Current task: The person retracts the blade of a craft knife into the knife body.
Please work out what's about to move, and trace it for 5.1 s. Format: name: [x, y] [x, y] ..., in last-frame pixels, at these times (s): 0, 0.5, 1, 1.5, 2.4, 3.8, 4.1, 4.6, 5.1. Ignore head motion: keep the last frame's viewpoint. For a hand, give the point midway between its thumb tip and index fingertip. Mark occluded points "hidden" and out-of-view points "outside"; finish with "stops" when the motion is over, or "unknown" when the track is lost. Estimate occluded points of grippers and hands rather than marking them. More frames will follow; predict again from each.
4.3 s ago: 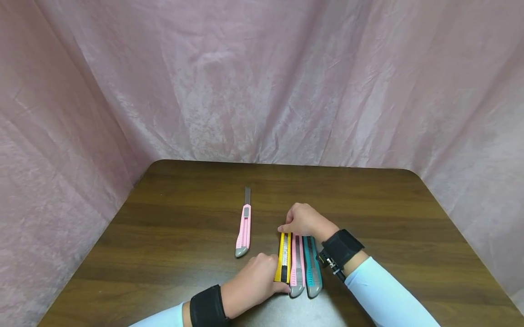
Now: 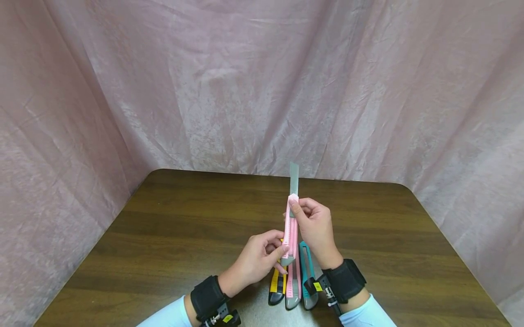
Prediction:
pink craft knife: [291, 230] [290, 229] [289, 229] [290, 228] [288, 226] [286, 222] stops
left hand: [289, 243] [288, 241] [288, 242] [288, 241] [286, 239] [284, 235] stops
right hand: [286, 203] [287, 206] [287, 207] [287, 207] [287, 211] [284, 214] stops

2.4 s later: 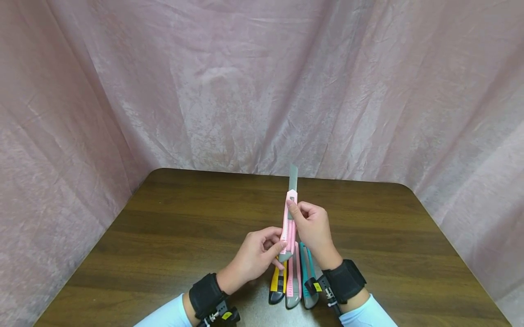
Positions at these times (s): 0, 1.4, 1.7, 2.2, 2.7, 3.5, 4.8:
pink craft knife: [288, 226] [287, 222] [286, 221] [285, 221] [285, 219] [284, 218] [281, 213]
left hand: [287, 239] [285, 235] [284, 235] [283, 236] [282, 234] [280, 232] [277, 229]
right hand: [288, 211] [285, 214] [284, 213] [282, 215] [283, 215] [280, 215] [276, 219]

